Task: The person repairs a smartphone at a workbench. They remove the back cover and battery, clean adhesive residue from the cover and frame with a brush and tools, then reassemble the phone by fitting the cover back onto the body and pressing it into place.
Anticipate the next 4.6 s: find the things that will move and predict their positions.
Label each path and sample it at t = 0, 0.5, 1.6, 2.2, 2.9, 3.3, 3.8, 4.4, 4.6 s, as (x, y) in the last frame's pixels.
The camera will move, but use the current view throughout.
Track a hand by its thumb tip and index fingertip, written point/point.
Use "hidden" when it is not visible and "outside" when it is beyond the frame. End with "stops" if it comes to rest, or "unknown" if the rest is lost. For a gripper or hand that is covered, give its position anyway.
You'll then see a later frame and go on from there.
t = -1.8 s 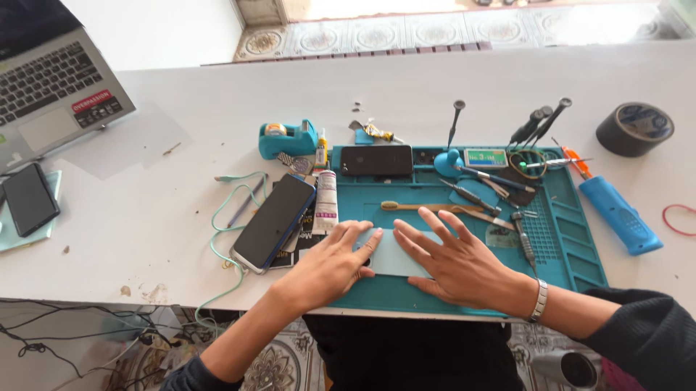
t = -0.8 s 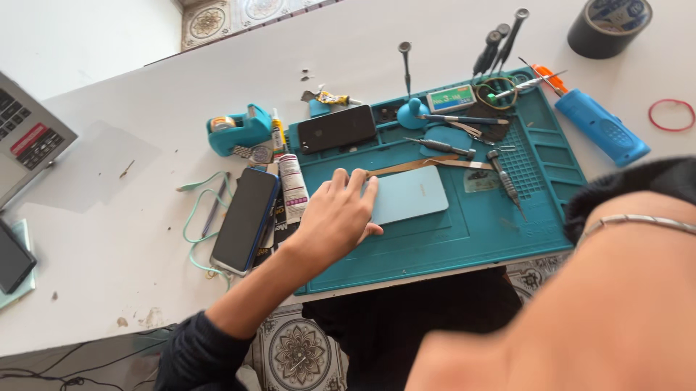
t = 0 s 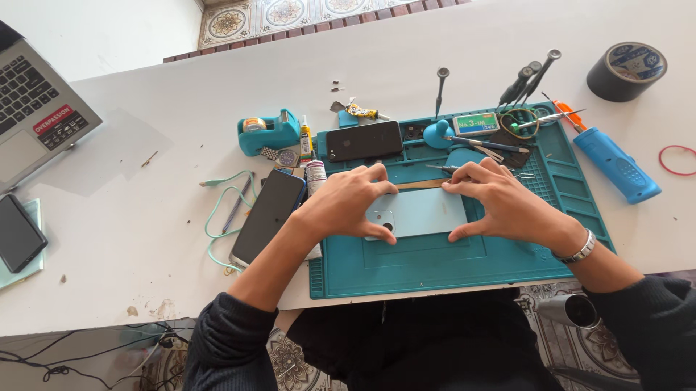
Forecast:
light blue smartphone: (415, 214) (411, 218) (405, 217) (394, 193) stops
dark blue smartphone: (269, 216) (269, 216) (269, 216) (269, 216) (269, 216) (275, 225) (279, 211) (282, 209) (287, 206)
bamboo toothbrush: (422, 185) (417, 187) (426, 173) (442, 166) (430, 195) (427, 207) (426, 212) (438, 226) (438, 226)
left hand: (392, 246)/(390, 190) (384, 245)/(385, 197) (382, 245)/(394, 198) (375, 222)/(378, 173) (310, 191)/(264, 168) (298, 215)/(266, 188) (303, 181)/(280, 159) (304, 198)/(279, 156) (307, 204)/(285, 158)
right hand: (453, 243)/(445, 187) (434, 197)/(435, 186) (452, 184)/(452, 177) (468, 181)/(466, 174) (451, 208)/(449, 199) (451, 216)/(447, 206) (453, 219)/(448, 208) (464, 209)/(461, 198) (499, 150)/(497, 156)

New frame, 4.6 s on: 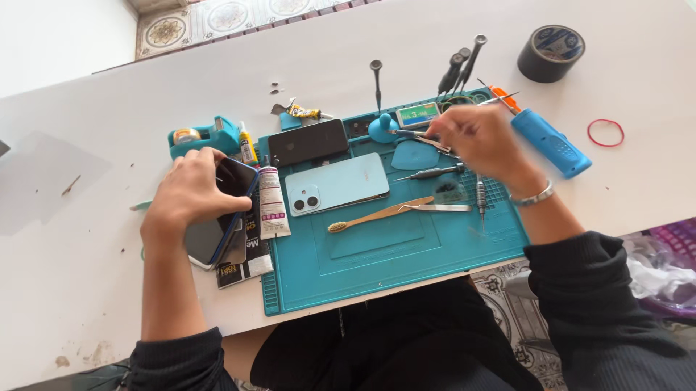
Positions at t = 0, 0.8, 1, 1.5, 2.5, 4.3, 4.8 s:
dark blue smartphone: (223, 210) (206, 179) (209, 182) (313, 209) (373, 194) (355, 199) (353, 207)
gray precision screwdriver: (432, 173) (432, 173) (431, 169) (433, 175) (450, 146) (442, 194) (442, 194)
thin translucent pry card: (449, 191) (449, 191) (449, 191) (455, 179) hidden hidden (372, 145)
left hand: (246, 205)/(218, 160) (213, 151)/(214, 118) (208, 144)/(225, 118) (318, 134)/(329, 148) (362, 152)/(381, 129) (317, 138)/(363, 148) (320, 149)/(350, 155)
right hand: (431, 128)/(432, 135) (455, 200)/(458, 164) (454, 195)/(457, 166) (447, 182)/(456, 168) (474, 136)/(471, 123) unknown

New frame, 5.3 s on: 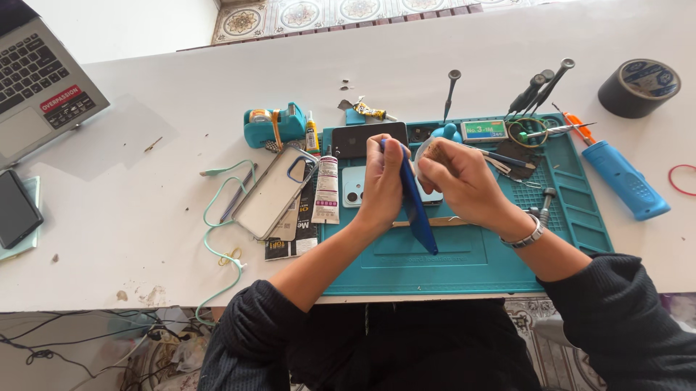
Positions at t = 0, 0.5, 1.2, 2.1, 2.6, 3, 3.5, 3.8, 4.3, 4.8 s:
dark blue smartphone: (412, 195) (419, 195) (424, 189) (416, 191) (414, 188) (413, 190) (417, 193) (419, 194) (425, 193) (427, 194)
thin translucent pry card: (426, 155) (433, 152) (444, 146) hidden hidden (430, 137) (430, 145) (432, 144) (438, 142) (440, 144)
left hand: (388, 142)/(397, 144) (402, 146)/(403, 142) (424, 149)/(401, 137) (407, 147)/(396, 141) (404, 144)/(394, 140) (392, 138)/(395, 137) (400, 142)/(402, 140) (402, 142)/(403, 140) (413, 148)/(406, 142) (417, 156)/(407, 144)
right hand: (424, 161)/(428, 174) (429, 160)/(429, 163) (438, 155)/(438, 157) (442, 294)/(439, 295) (429, 270)/(427, 275) (422, 151)/(421, 154) (423, 155)/(424, 169) (427, 153)/(424, 165) (435, 151)/(435, 156) (438, 152)/(440, 158)

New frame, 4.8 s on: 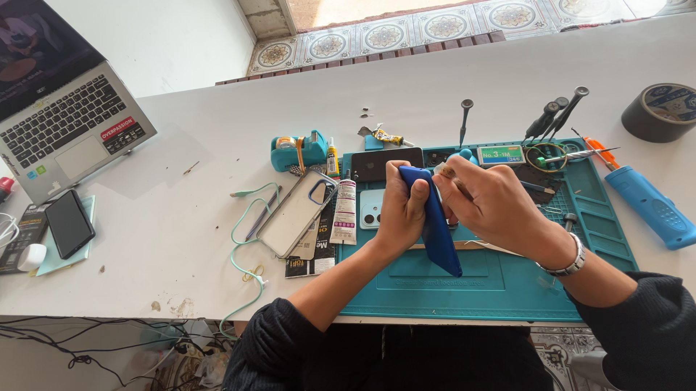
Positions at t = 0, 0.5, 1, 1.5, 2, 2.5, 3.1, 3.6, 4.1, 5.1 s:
dark blue smartphone: (433, 220) (432, 220) (432, 221) (427, 221) (424, 215) (423, 217) (434, 187) (437, 192) (430, 187) (411, 174)
thin translucent pry card: (442, 174) (438, 174) (442, 177) (440, 181) (441, 181) (441, 187) (456, 169) (466, 177) (455, 179) (425, 221)
left hand: (422, 185)/(414, 173) (418, 182)/(410, 172) (418, 179)/(415, 169) (413, 184)/(431, 198) (414, 179)/(430, 191) (415, 178)/(429, 194) (425, 171)/(434, 162) (435, 177)/(445, 188) (429, 170)/(435, 186) (403, 156)/(412, 179)
right hand: (439, 181)/(443, 187) (434, 183)/(438, 188) (442, 177)/(441, 195) (436, 183)/(453, 207) (437, 183)/(449, 207) (436, 191)/(442, 205) (452, 168)/(450, 194) (463, 187)/(467, 216) (450, 188)/(459, 209) (417, 232)/(417, 241)

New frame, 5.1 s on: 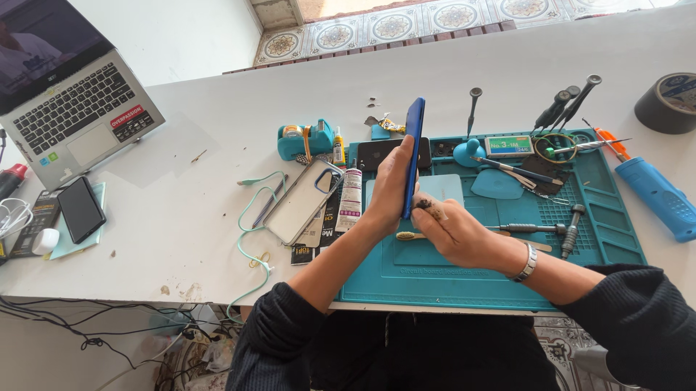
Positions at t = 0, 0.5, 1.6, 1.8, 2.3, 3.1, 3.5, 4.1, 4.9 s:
dark blue smartphone: (412, 159) (405, 150) (407, 150) (403, 152) (393, 149) (399, 152) (400, 153) (402, 155) (384, 150)
thin translucent pry card: (425, 205) (424, 199) (416, 209) (417, 211) (409, 211) (419, 211) (416, 213) (418, 215) (416, 191)
left hand: (405, 140)/(414, 164) (397, 134)/(412, 154) (396, 135)/(411, 152) (392, 133)/(404, 161) (385, 132)/(397, 160) (399, 134)/(408, 161) (400, 136)/(412, 158) (409, 147)/(411, 163) (397, 172)/(395, 126)
right hand: (417, 215)/(418, 225) (424, 198)/(429, 218) (407, 215)/(412, 226) (405, 215)/(411, 223) (401, 218)/(403, 209) (413, 215)/(425, 218) (409, 220)/(420, 222) (411, 222)/(427, 225) (421, 185)/(415, 206)

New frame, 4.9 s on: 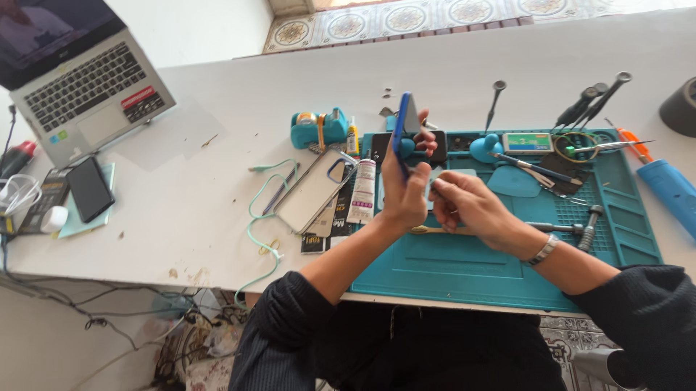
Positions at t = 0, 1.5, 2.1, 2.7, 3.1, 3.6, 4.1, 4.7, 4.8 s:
thin translucent pry card: (435, 185) (445, 172) (448, 174) (451, 171) (452, 171) hidden hidden hidden hidden
left hand: (421, 165)/(419, 117) (374, 130)/(425, 127) (378, 128)/(431, 130) (384, 129)/(437, 133) (386, 128)/(440, 134) (392, 131)/(444, 140) (399, 131)/(447, 139) stops
right hand: (440, 179)/(433, 200) (445, 174)/(439, 185) (449, 178)/(453, 186) (451, 177)/(461, 187) (452, 177)/(462, 189) (453, 171)/(458, 179) (451, 175)/(451, 180) stops

